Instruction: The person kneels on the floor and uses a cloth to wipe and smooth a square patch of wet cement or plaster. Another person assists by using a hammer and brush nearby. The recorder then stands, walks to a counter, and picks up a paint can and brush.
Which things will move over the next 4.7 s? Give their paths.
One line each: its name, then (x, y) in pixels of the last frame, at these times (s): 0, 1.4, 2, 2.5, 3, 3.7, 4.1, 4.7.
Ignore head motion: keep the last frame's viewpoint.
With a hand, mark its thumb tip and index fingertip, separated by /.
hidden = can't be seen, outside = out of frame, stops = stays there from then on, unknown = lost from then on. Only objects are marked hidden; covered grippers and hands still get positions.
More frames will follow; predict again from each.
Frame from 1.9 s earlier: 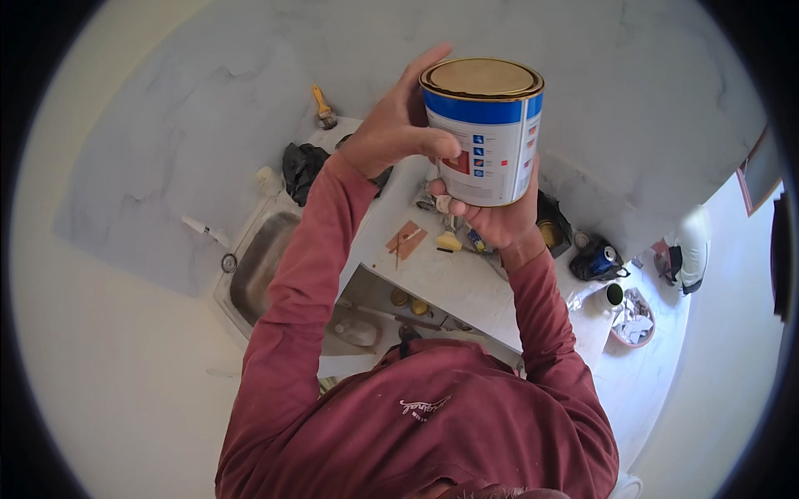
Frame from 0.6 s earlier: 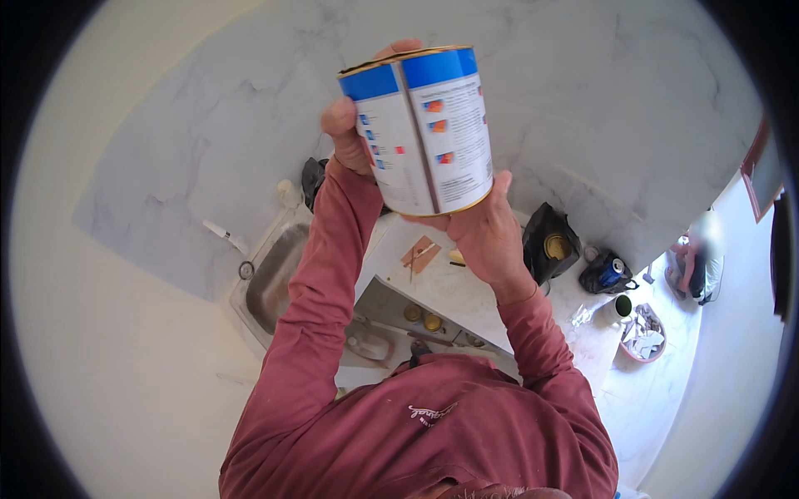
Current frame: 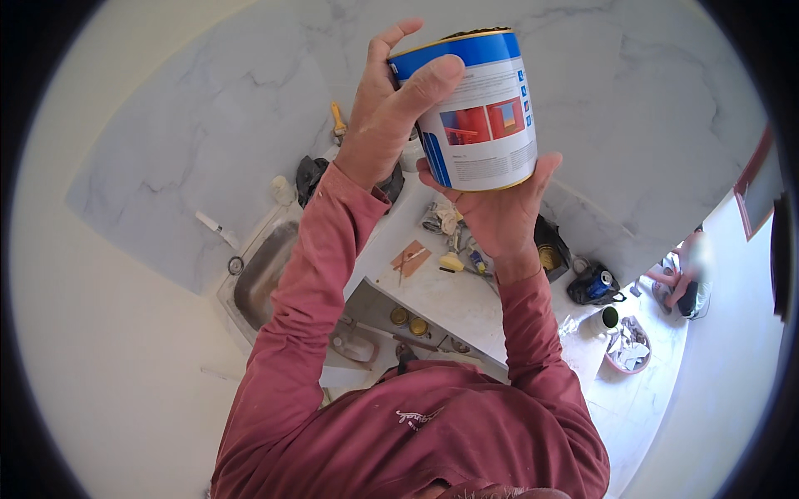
blue and white paint can with gold lid: (472, 112) (483, 114) (487, 134) (484, 141) (485, 154) (477, 209) (462, 253) (433, 288)
left hand: (457, 66)/(415, 27) (507, 64)/(448, 33) (521, 96)/(440, 39) (524, 103)/(437, 44) (532, 121)/(440, 53) (486, 241)/(468, 130) (467, 288)/(446, 194) (435, 307)/(430, 267)
right hand: (570, 156)/(476, 110) (539, 174)/(497, 123) (542, 195)/(500, 134) (548, 198)/(486, 140) (547, 210)/(487, 149) (511, 250)/(488, 196) (503, 272)/(491, 230) (507, 369)/(512, 362)

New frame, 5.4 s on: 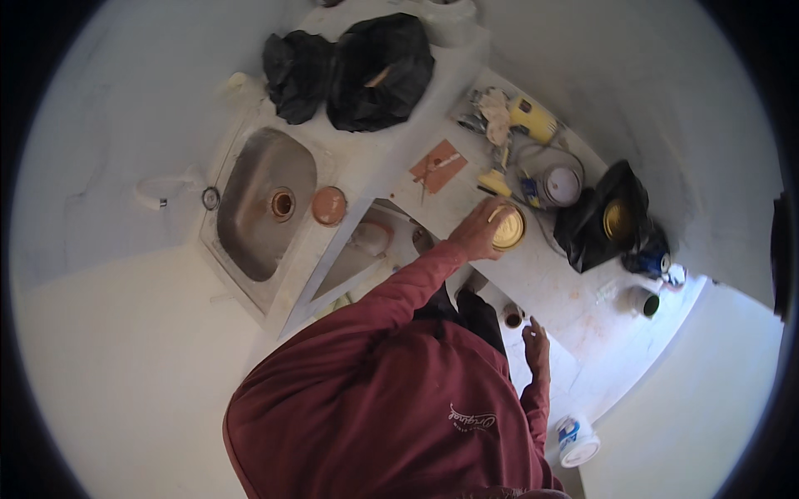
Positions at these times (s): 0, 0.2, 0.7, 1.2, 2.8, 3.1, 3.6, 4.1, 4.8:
paintbrush with pale wooden handle: (377, 79) (377, 79) (391, 73) (368, 78) (352, 147) (368, 154) (397, 173) (421, 184) (413, 175)
yellow plastic brush wrapper: hidden hidden hidden (386, 70) (357, 115) (373, 122) (369, 103) (369, 90) (371, 71)
left hand: (498, 250)/(512, 208) (494, 249)/(507, 204) (382, 78)/(377, 75) (365, 83)/(357, 95) (324, 89)/(342, 95) (342, 92)/(361, 100) (329, 74)/(346, 80) (345, 35)/(333, 28) (404, 139)/(410, 128)
right hand: (526, 328)/(533, 316) (523, 323)/(529, 310) (505, 332)/(513, 321) (490, 283)/(500, 268) (354, 187)/(373, 192) (372, 195)/(389, 200) (397, 204)/(404, 213) (423, 223)/(410, 230) (405, 205)/(414, 206)

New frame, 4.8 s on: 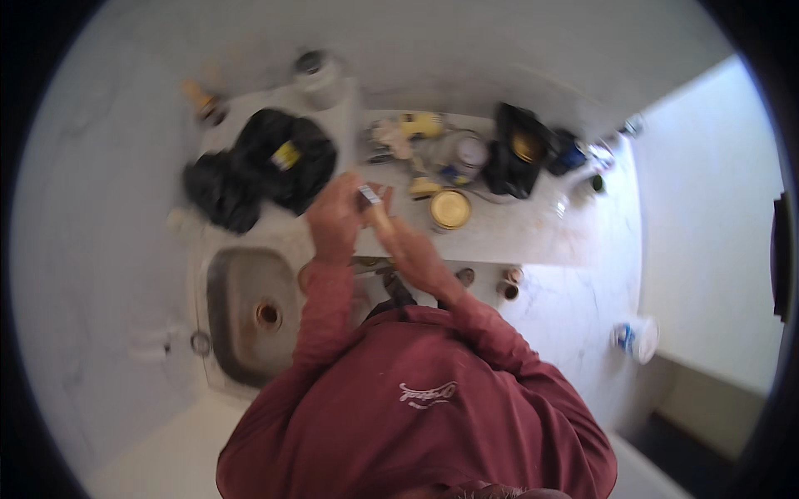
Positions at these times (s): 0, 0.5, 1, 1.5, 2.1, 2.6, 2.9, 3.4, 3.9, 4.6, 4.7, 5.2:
paintbrush with pale wooden handle: (375, 208) (385, 194) (366, 232) (348, 237) (372, 225) (424, 249) (416, 238) (380, 217) (291, 156) (277, 164) stops
left hand: (357, 183)/(355, 173) (344, 195)/(344, 176) (329, 210)/(346, 203) (330, 215)/(347, 210) (267, 199)/(270, 189) (244, 191)/(224, 182) (250, 195)/(242, 181) (251, 193)/(238, 182) (255, 195)/(241, 185) (255, 200)/(240, 189) stops
right hand: (383, 233)/(387, 232) (404, 225)/(410, 221) (382, 258)/(389, 253) (362, 261)/(367, 253) (382, 253)/(386, 254) (427, 270)/(436, 278) (422, 260)/(432, 267) (393, 233)/(393, 234) (308, 163)/(306, 156) (214, 121)/(225, 83) (211, 113)/(222, 82) (199, 97)/(211, 89)

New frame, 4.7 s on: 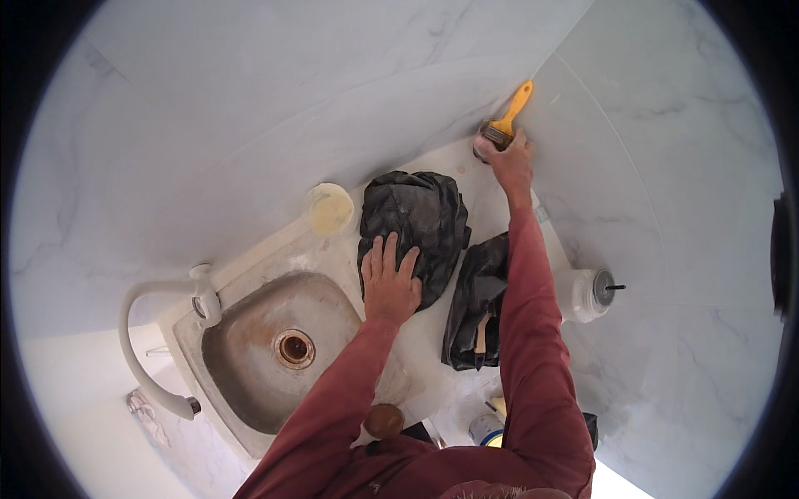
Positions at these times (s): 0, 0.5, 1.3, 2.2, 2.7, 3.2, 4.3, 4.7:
paintbrush with yellow handle: (506, 121) (506, 114) (521, 122) (514, 129) (513, 124) (515, 130) (608, 449) outside
clear plastic cup of brown stain: (489, 146) (489, 146) (489, 146) (489, 146) (487, 144) (490, 143) (579, 425) (523, 484)
right hand: (482, 135)/(524, 126) (498, 107)/(508, 112) (527, 110)/(534, 114) (511, 119)/(520, 125) (471, 137)/(516, 128) (479, 143)/(510, 134) (564, 432)/(604, 416) (509, 491)/(540, 485)

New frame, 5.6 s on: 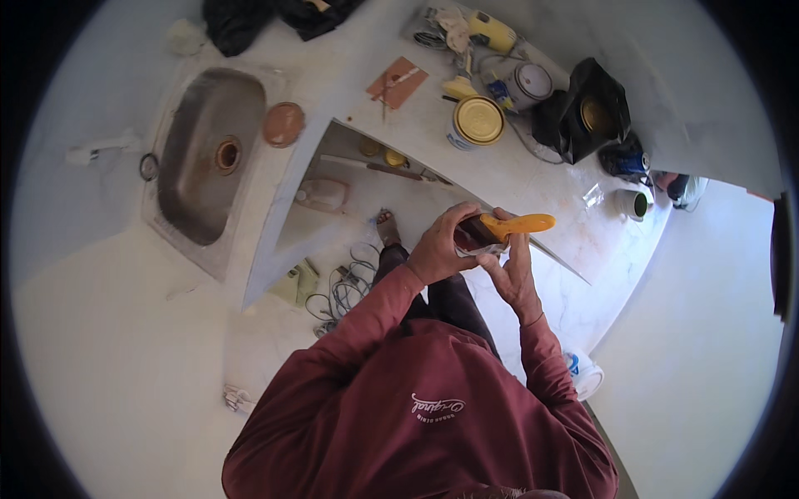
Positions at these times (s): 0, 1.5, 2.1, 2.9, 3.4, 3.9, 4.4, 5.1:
paintbrush with yellow handle: (502, 227) (554, 192) (540, 205) (547, 214) (549, 201) (551, 201) (545, 201) (539, 196)
clear plastic cup of brown stain: (476, 240) (517, 187) stops
left hand: (484, 259)/(472, 205) (514, 209)/(514, 169) (513, 208)/(515, 170) (511, 209)/(514, 169) (516, 204)/(515, 164) (511, 206)/(511, 158) (479, 149)/(480, 104) (475, 148)/(484, 101)
right hand: (471, 260)/(501, 212) (553, 191)/(559, 191) (540, 219)/(541, 207) (543, 227)/(549, 214) (550, 211)/(554, 200) (552, 210)/(556, 201) (545, 206)/(549, 198) (540, 201)/(542, 195)

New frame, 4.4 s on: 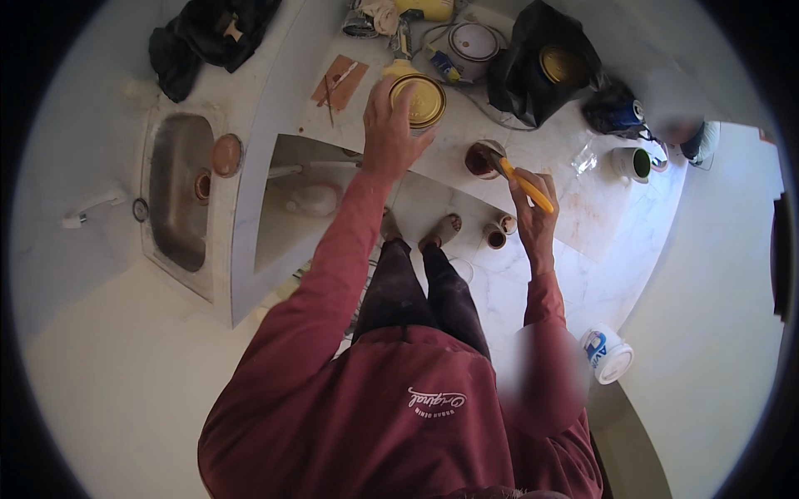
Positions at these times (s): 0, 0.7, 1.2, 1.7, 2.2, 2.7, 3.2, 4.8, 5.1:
blue and white paint can with gold lid: (416, 105) (421, 104) (377, 137) (319, 206) (312, 245) hidden hidden hidden hidden
paintbrush with yellow handle: (513, 176) (506, 170) (513, 175) (506, 176) (505, 174) (505, 179) (510, 176) (526, 166) (532, 176)
left hand: (429, 131)/(412, 83) (432, 130)/(429, 78) (382, 159)/(370, 103) (330, 218)/(302, 178) (324, 241)/(295, 226) unknown
right hand: (513, 182)/(517, 171) (508, 176)/(511, 168) (512, 178)/(516, 170) (509, 185)/(512, 175) (506, 183)/(510, 174) (504, 186)/(510, 176) (512, 182)/(516, 172) (547, 179)/(542, 169) (549, 190)/(545, 178)

